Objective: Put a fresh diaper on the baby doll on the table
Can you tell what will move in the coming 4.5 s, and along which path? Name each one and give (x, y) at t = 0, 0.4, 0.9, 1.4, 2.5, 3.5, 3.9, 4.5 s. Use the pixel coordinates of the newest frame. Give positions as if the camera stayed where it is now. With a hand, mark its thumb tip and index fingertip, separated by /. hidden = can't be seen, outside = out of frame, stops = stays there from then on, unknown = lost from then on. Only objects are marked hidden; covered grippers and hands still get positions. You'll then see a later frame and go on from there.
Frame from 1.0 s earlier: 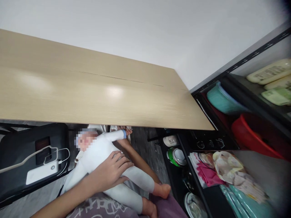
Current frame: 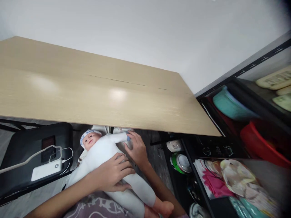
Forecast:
baby doll in white outfit: (109, 162) (107, 167) (112, 176) (129, 136) (118, 87) (119, 75) stops
left hand: (133, 188)/(136, 173) (86, 169)/(85, 168) (84, 173)/(76, 156) (108, 124)/(104, 110) (104, 81)/(101, 77) (102, 76)/(97, 69) (95, 68)/(94, 72) (92, 78)/(88, 75)
right hand: (126, 142)/(126, 133) (108, 142)/(108, 139) (130, 150)/(124, 140) (148, 123)/(147, 117) (133, 88)/(135, 85) (135, 82)/(140, 75) (140, 77)/(140, 77) (140, 90)/(145, 86)

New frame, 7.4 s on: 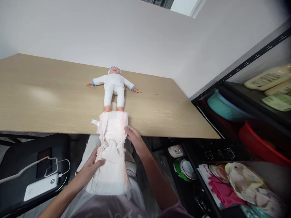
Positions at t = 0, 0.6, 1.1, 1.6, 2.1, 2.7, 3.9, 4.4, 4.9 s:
baby doll in white outfit: (115, 85) (115, 85) (115, 85) (115, 85) (115, 85) (114, 77) (114, 80) (114, 84) (114, 85)
white disposable diaper: (112, 151) (114, 151) (118, 154) (115, 131) (116, 131) (117, 119) (114, 100) stops
left hand: (106, 156)/(106, 145) (106, 155)/(107, 145) (111, 155)/(110, 145) (104, 113)/(109, 107) (118, 110)/(122, 111) (127, 86)/(129, 80) (124, 93)/(126, 86) (101, 108)/(110, 103) (106, 108)/(110, 105)
right hand: (124, 126)/(121, 127) (133, 117)/(135, 118) (105, 131)/(109, 119) (104, 129)/(106, 117) (105, 130)/(107, 118) (110, 104)/(107, 99) (121, 96)/(126, 86) (127, 107)/(121, 104) (123, 111)/(121, 103)

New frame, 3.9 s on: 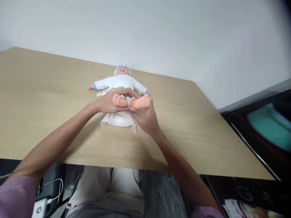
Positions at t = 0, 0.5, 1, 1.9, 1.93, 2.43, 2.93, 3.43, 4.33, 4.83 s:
baby doll in white outfit: (121, 87) (120, 91) (121, 92) (121, 101) stops
white disposable diaper: (120, 115) (120, 115) (119, 116) (121, 93) (122, 92) (122, 105) (122, 109) (122, 109) (120, 106) (119, 105)
left hand: (136, 111)/(139, 99) (101, 122)/(114, 118) (108, 124)/(113, 118) (117, 79)/(114, 83) (117, 78)/(114, 82) (117, 90)/(114, 94) (138, 108)/(136, 101) (137, 111)/(137, 99) (118, 93)/(113, 92) (114, 90)/(113, 87)
right hand: (130, 110)/(138, 95) (136, 124)/(129, 119) (131, 128)/(128, 117) (132, 84)/(131, 88) (131, 83)/(131, 87) (133, 93)/(134, 100) (139, 110)/(144, 112) (143, 102)/(146, 110) (132, 108)/(127, 97) (133, 108)/(128, 97)

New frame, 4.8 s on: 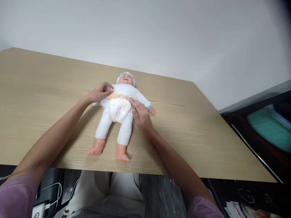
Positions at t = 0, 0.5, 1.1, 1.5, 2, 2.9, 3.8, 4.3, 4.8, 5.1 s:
left hand: (114, 92)/(112, 89) (102, 105)/(96, 104) (111, 96)/(105, 101) (100, 101)/(93, 106) (101, 102)/(95, 107) (116, 100)/(111, 103) (119, 98)/(115, 97) (119, 98)/(114, 95) (118, 126)/(113, 123) (119, 120)/(111, 121)
right hand: (133, 110)/(128, 100) (105, 101)/(108, 102) (106, 101)/(110, 90) (111, 102)/(109, 93) (110, 105)/(106, 110) (107, 108)/(101, 81) (116, 102)/(121, 103) (124, 101)/(124, 99) (128, 129)/(128, 129) (123, 122)/(126, 125)

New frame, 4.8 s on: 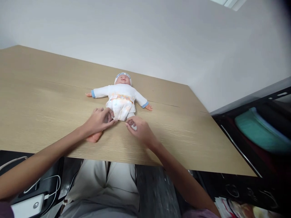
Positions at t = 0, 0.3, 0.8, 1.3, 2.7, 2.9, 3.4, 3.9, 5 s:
baby doll in white outfit: (121, 101) (121, 101) (121, 101) (121, 101) (121, 101) (121, 101) (122, 101) outside outside
white disposable diaper: (121, 108) (121, 105) (121, 105) (120, 107) (122, 106) (122, 107) (122, 109) outside (128, 217)
left hand: (118, 121)/(113, 119) (119, 116)/(111, 117) (118, 116)/(113, 115) (116, 113)/(107, 106) (111, 110)/(110, 107) (103, 104)/(100, 96) (107, 94)/(103, 88) unknown
right hand: (126, 124)/(126, 124) (122, 118)/(125, 121) (121, 119)/(122, 118) (124, 115)/(130, 114) (126, 119)/(128, 114) (135, 114)/(136, 110) (138, 97)/(140, 94) (151, 174)/(138, 164) (132, 183)/(132, 187)

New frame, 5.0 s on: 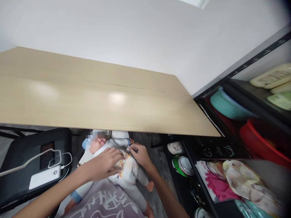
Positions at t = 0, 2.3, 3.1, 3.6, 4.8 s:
baby doll in white outfit: (111, 165) (104, 167) (102, 165) (103, 165) (101, 173)
white disposable diaper: (126, 168) (130, 145) hidden hidden (122, 137)
left hand: (119, 173)/(123, 163) (124, 181)/(131, 170) (124, 183)/(130, 172) (126, 182)/(128, 173) (79, 186)/(74, 178)
right hand: (129, 148)/(129, 151) (126, 150)/(133, 144) unknown

